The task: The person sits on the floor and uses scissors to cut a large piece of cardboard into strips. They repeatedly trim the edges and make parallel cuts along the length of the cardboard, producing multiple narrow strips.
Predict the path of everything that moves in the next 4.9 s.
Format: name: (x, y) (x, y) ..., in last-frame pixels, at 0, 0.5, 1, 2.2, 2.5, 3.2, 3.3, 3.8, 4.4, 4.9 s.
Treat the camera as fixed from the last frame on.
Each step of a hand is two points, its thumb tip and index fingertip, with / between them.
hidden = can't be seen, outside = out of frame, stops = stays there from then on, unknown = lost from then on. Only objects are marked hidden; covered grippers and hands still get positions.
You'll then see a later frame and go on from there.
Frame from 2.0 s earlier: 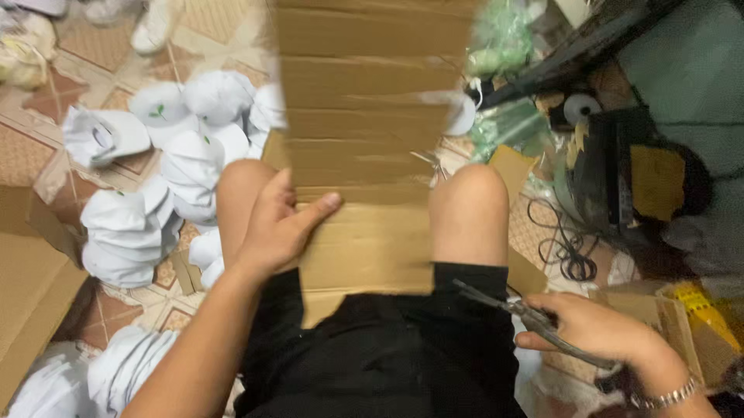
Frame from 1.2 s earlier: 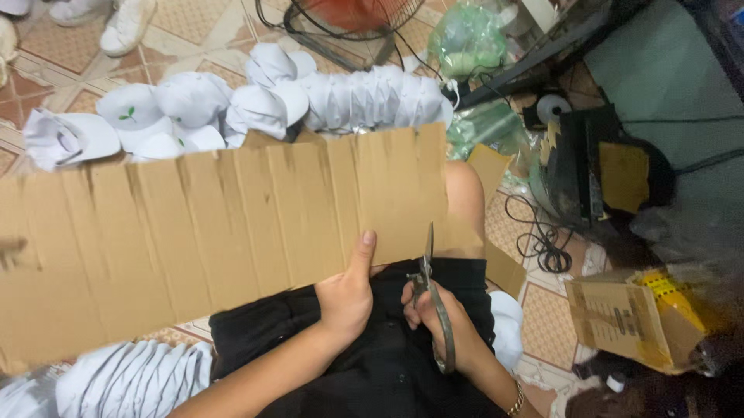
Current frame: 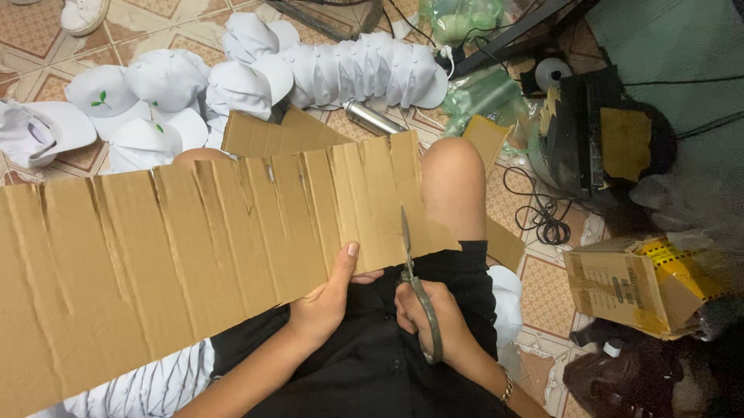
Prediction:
large brown cardboard sheet: (209, 255) hidden hidden (243, 203) (146, 222) (146, 256) (141, 252) (146, 262) (160, 261) (141, 188)
large metal scissors: (412, 273) hidden hidden (386, 263) (398, 272) (382, 279) (379, 280) (379, 276) (388, 275) (383, 270)
left hand: (352, 249)/(368, 248) (407, 167)/(409, 166) (489, 121)/(487, 127) (319, 226)/(330, 233) (308, 218)/(333, 228) (340, 227)/(349, 247) (337, 227)/(347, 247) (336, 231)/(345, 258) (350, 238)/(355, 272) (300, 229)/(327, 250)
right hand: (400, 283)/(404, 315) (451, 215)/(452, 245) (531, 166)/(520, 201) (371, 277)/(372, 296) (403, 281)/(385, 312) (379, 287)/(369, 316) (377, 291)/(369, 319) (373, 290)/(377, 322) (373, 285)/(376, 316) (368, 285)/(384, 317)

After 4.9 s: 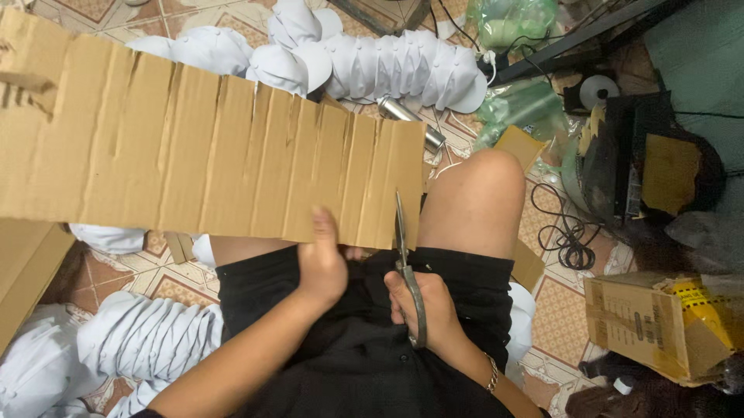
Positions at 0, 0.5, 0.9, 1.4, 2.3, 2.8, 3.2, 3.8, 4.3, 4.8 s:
large brown cardboard sheet: (198, 151) (259, 176) (191, 185) (191, 201) (222, 210) (229, 195) (256, 155) (242, 178) (247, 196) (250, 188)
large metal scissors: (405, 262) (412, 270) (416, 256) (398, 272) (405, 270) (408, 263) (419, 272) (400, 269) (401, 264) (408, 262)
left hand: (335, 211)/(356, 234) (351, 210)/(357, 216) (349, 221)/(356, 231) (356, 203)/(367, 216) (370, 227)/(378, 245) (343, 220)/(351, 227) (322, 197)/(328, 198) (351, 203)/(363, 216) (359, 209)/(371, 227) (366, 210)/(376, 223)
right hand: (389, 274)/(399, 308) (421, 269)/(410, 315) (434, 243)/(412, 288) (398, 284)/(383, 301) (389, 275)/(390, 308) (394, 273)/(395, 310) (450, 277)/(438, 329) (400, 281)/(389, 303) (394, 276)/(395, 308) (390, 269)/(398, 304)

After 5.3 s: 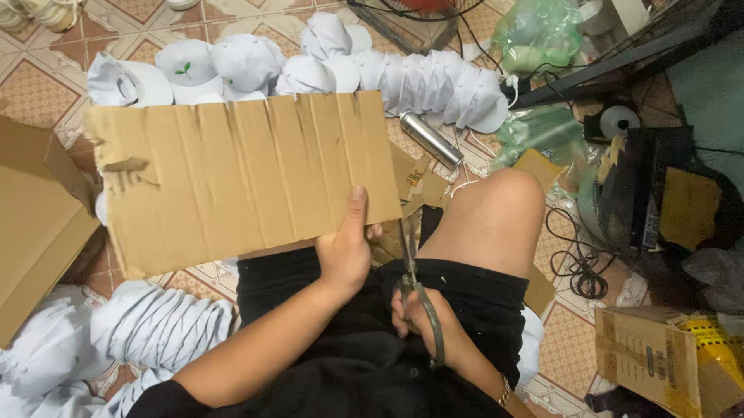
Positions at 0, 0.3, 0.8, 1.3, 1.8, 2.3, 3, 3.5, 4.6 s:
large brown cardboard sheet: (250, 176) (295, 176) (294, 191) (299, 202) (304, 205) (304, 185) (278, 174) (315, 187) (322, 195)
large metal scissors: (412, 281) (407, 270) (419, 275) (420, 276) (423, 275) (415, 266) (409, 282) (413, 275) (417, 272)
left hand: (357, 191)/(374, 205) (377, 210)/(391, 220) (371, 215)/(374, 236) (375, 227)/(373, 255) (381, 233)/(374, 268) (373, 219)/(376, 227) (355, 194)/(366, 212) (384, 210)/(389, 226) (392, 222)/(391, 246)

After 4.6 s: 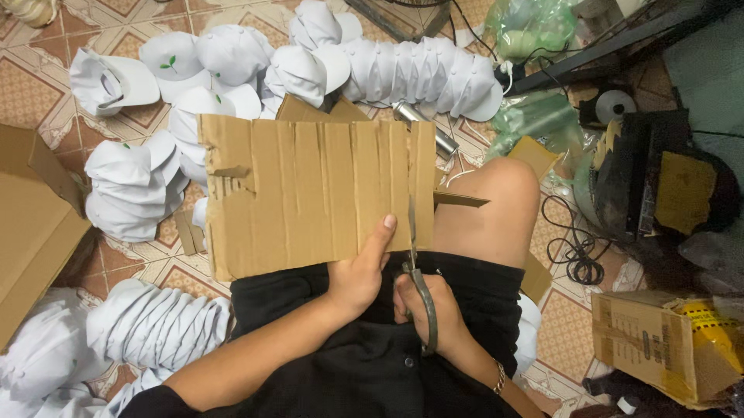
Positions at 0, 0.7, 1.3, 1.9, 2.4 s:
large brown cardboard sheet: (316, 194) (295, 180) (318, 194) (333, 200) (325, 194)
left hand: (388, 220)/(387, 244) (325, 202)/(335, 209) (362, 215)/(375, 229) (372, 223)/(378, 253) (371, 220)/(381, 246)
right hand: (401, 276)/(403, 310) (436, 279)/(411, 317) (405, 284)/(395, 314) (401, 287)/(400, 316) (394, 285)/(395, 317)

